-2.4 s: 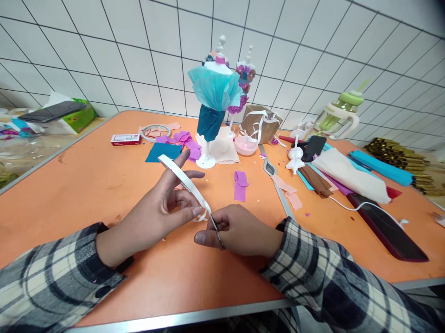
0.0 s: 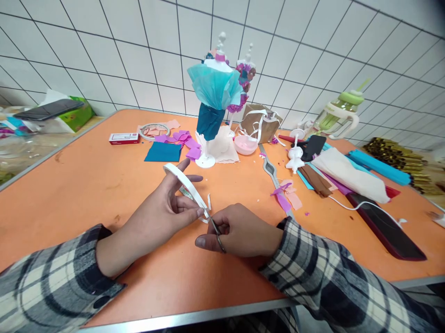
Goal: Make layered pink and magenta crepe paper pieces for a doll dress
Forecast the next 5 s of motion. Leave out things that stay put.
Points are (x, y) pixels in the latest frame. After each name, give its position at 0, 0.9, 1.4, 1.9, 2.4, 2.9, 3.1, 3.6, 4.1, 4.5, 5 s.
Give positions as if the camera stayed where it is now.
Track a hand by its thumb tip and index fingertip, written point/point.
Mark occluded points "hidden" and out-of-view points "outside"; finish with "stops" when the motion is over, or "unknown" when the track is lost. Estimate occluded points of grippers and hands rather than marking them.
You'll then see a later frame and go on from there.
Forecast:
white double-sided tape roll: (185, 186) (182, 182) (180, 179) (183, 182) (179, 178) (181, 181) (175, 176) (178, 180) (172, 176) (151, 166) (175, 175)
small metal scissors: (216, 232) (215, 231) (217, 233) (218, 232) (217, 228) (217, 227) (218, 224) (219, 230) (218, 229) (218, 218) (228, 202)
left hand: (206, 207)/(190, 160) (208, 210)/(190, 154) (206, 210)/(189, 152) (205, 209)/(188, 154) (203, 204)/(188, 153) (202, 201)/(186, 153) (198, 199)/(184, 151) (204, 195)/(185, 156) (204, 194)/(179, 151) (191, 180)/(165, 139) (195, 187)/(184, 174)
right hand: (192, 252)/(218, 246) (192, 255)/(217, 245) (193, 262)/(214, 249) (191, 250)/(217, 256) (193, 250)/(215, 242) (198, 245)/(222, 240) (200, 237)/(225, 236) (193, 248)/(220, 248) (194, 245)/(222, 246) (199, 239)/(219, 235) (204, 213)/(207, 200)

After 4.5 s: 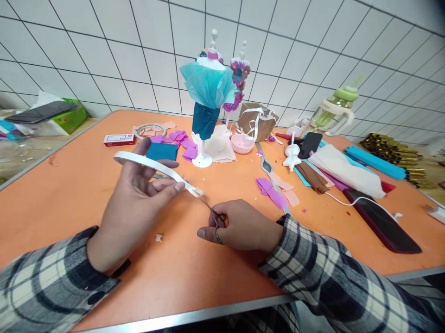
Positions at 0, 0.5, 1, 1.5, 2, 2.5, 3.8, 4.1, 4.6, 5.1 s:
white double-sided tape roll: (145, 166) (169, 175) (147, 162) (118, 144) (99, 137) (128, 152) (100, 154) (96, 153) (95, 157) (100, 160)
small metal scissors: (214, 217) (224, 201) (221, 204) (229, 190) (205, 182) (206, 190) (204, 198) (201, 195) hidden hidden
left hand: (185, 180)/(158, 140) (190, 187)/(179, 174) unknown
right hand: (196, 239)/(216, 235) (200, 213)/(204, 200) (204, 218)/(198, 213) (205, 205)/(215, 201) (188, 197)/(210, 193) (187, 215)/(207, 198) (192, 230)/(208, 199) (195, 221)/(211, 203) (167, 200)/(170, 191) (136, 224)/(149, 217)

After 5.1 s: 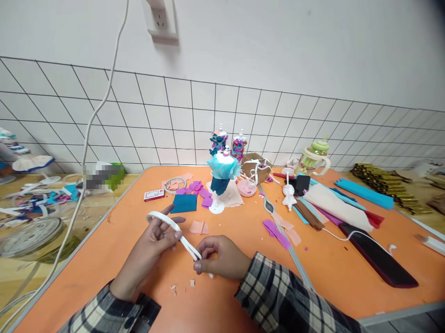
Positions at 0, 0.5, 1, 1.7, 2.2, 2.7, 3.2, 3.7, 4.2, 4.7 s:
white double-sided tape roll: (164, 223) (166, 222) (177, 225) (175, 223) (164, 220) (183, 230) (190, 236) (196, 246) (210, 244) (185, 221)
small metal scissors: hidden hidden (220, 247) (220, 247) (220, 249) (211, 248) hidden hidden hidden (218, 244)
left hand: (184, 230)/(175, 206) (192, 234)/(163, 199) (186, 237)/(180, 207) (191, 243)/(183, 208) (187, 233)/(167, 200) (203, 254)/(186, 209) (206, 278)/(202, 219) (204, 291)/(207, 223) (213, 277)/(214, 226) (198, 246)/(180, 208)
right hand: (189, 269)/(193, 263) (200, 257)/(187, 258) (217, 239)/(208, 234) (219, 240)/(211, 232) (233, 251)/(227, 250) (211, 248)/(209, 242) (206, 258)/(205, 260) (202, 266)/(202, 259) (216, 233)/(209, 240) (230, 249)/(223, 250)

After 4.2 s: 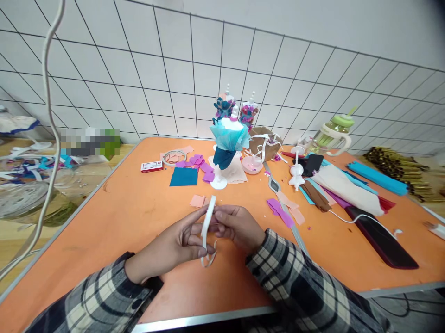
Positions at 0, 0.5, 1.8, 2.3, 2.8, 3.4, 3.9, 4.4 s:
white double-sided tape roll: (209, 218) (182, 194) (202, 195) (203, 195) (203, 196) (199, 193) (199, 194) (202, 196)
small metal scissors: hidden (217, 218) (232, 243) (231, 242) (227, 242) (226, 241) (226, 244) (227, 246)
left hand: (212, 251)/(214, 201) (196, 220)/(177, 180) (221, 224)/(195, 175) (223, 228)/(197, 175) (225, 232)/(196, 175) (225, 230)/(191, 175) (225, 228)/(194, 176) (222, 231)/(196, 179)
right hand: (216, 208)/(208, 215) (229, 224)/(222, 225) (227, 256)/(228, 249) (225, 259)/(226, 248) (220, 261)/(223, 243) (217, 259)/(222, 244) (217, 261)/(221, 246) (217, 263)/(222, 248)

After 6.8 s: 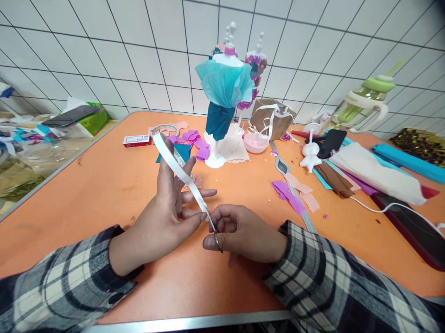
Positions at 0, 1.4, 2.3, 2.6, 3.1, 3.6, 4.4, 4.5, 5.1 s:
white double-sided tape roll: (175, 165) (184, 168) (177, 163) (180, 163) (182, 169) (185, 172) (192, 176) (186, 171) (181, 164)
small metal scissors: (214, 230) (217, 225) (214, 224) (216, 226) (216, 221) (216, 227) (218, 236) (213, 247) (216, 236)
left hand: (209, 213)/(168, 140) (211, 208)/(180, 142) (212, 200)/(181, 139) (211, 204)/(179, 139) (204, 195)/(179, 143) (203, 195)/(187, 151) (206, 201)/(195, 159) (203, 195)/(190, 152) (206, 203)/(173, 135)
right hand: (194, 253)/(211, 235) (198, 241)/(215, 228) (198, 246)/(216, 236) (198, 248)/(219, 245) (201, 252)/(212, 229) (201, 254)/(210, 238) (201, 273)/(219, 263) (203, 288)/(219, 270) (201, 262)/(207, 255)

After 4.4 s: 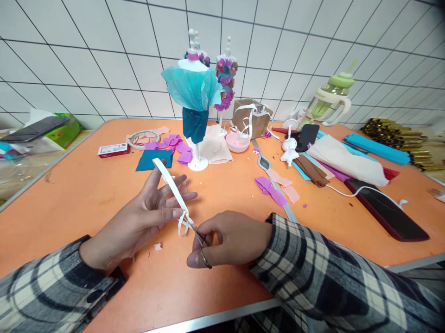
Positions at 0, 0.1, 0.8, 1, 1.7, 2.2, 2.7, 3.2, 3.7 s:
white double-sided tape roll: (169, 182) (163, 178) (154, 172) (151, 174) (147, 172) (137, 171) (135, 169) (136, 169) (149, 173)
small metal scissors: (200, 239) (195, 251) (198, 239) (198, 239) (198, 232) (198, 236) (196, 231) stops
left hand: (184, 206)/(173, 165) (181, 200)/(167, 158) (183, 208)/(143, 143) (187, 213)/(140, 143) (187, 215)/(139, 143) (188, 216)/(129, 143) (188, 214)/(125, 138) (186, 214)/(125, 140) (185, 213)/(138, 144)
right hand: (181, 278)/(202, 266) (183, 293)/(203, 273) (180, 268)/(191, 259) (174, 268)/(190, 258) (177, 258)/(199, 253) (175, 261)/(191, 250) (179, 250)/(195, 250) (181, 250)/(191, 248) (181, 258)/(192, 243)

